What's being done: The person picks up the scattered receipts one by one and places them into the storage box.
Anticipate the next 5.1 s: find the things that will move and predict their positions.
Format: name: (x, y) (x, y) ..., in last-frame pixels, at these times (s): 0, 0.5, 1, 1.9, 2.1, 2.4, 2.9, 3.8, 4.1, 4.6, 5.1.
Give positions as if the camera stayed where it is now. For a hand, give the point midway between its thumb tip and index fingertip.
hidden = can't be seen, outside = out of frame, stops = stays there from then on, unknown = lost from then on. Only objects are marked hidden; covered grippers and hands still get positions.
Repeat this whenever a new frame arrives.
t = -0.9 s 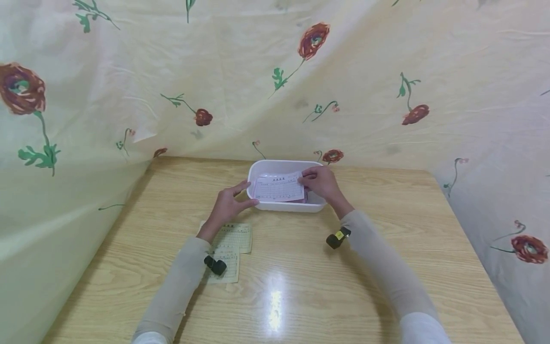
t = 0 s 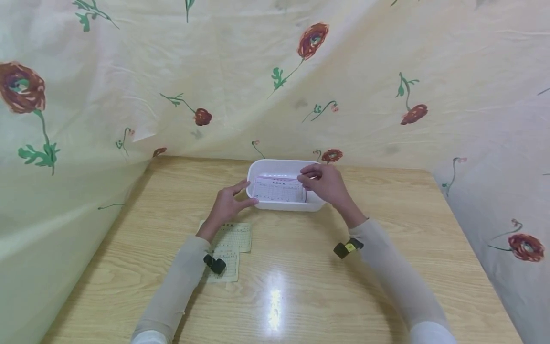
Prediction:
yellow paper receipt: (230, 238) (230, 238) (230, 238) (230, 238) (230, 238) (230, 237) (231, 234) (244, 228) (252, 229) (263, 234) (273, 227)
right hand: (308, 177) (293, 200) (274, 221) (260, 230) (259, 230) (258, 231) (260, 231) (279, 225) (287, 225) (300, 229) (312, 221)

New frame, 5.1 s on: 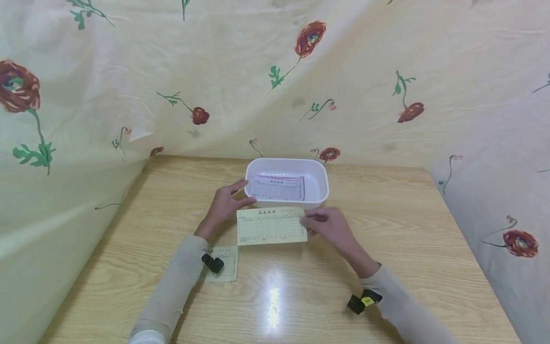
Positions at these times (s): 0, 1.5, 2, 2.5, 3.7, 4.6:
yellow paper receipt: (272, 226) (289, 174) (284, 176) (279, 180) (276, 188) (276, 188)
right hand: (310, 219) (327, 173) (318, 172) (310, 175) (312, 170) (277, 212)

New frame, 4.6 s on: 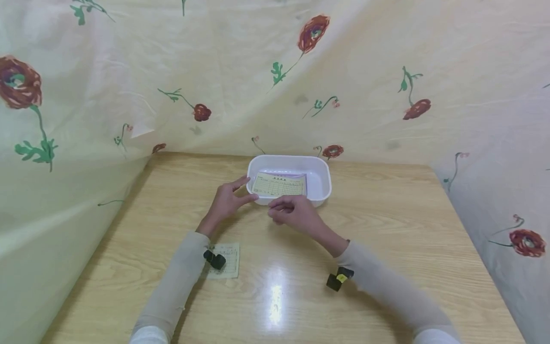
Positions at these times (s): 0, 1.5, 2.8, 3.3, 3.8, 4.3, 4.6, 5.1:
yellow paper receipt: (219, 261) (219, 261) (223, 259) (231, 252) (248, 243) (266, 235) (275, 228) (278, 213)
right hand: (278, 210) (247, 245) (249, 245) (261, 236) (281, 227) (302, 220) (311, 215) (316, 202)

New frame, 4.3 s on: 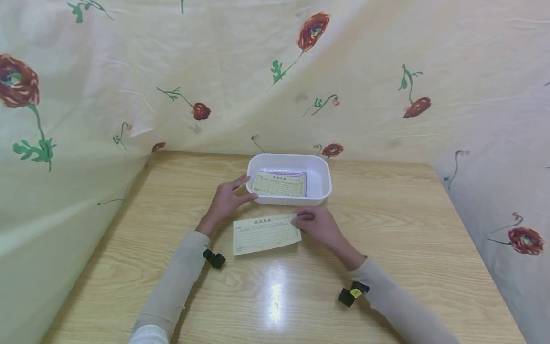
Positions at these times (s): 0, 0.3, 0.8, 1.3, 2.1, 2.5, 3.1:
yellow paper receipt: (266, 234) (275, 227) (279, 212) (282, 190) (284, 172) (281, 177) hidden
right hand: (302, 219) (311, 214) (316, 200) (321, 182) (319, 167) (316, 170) unknown

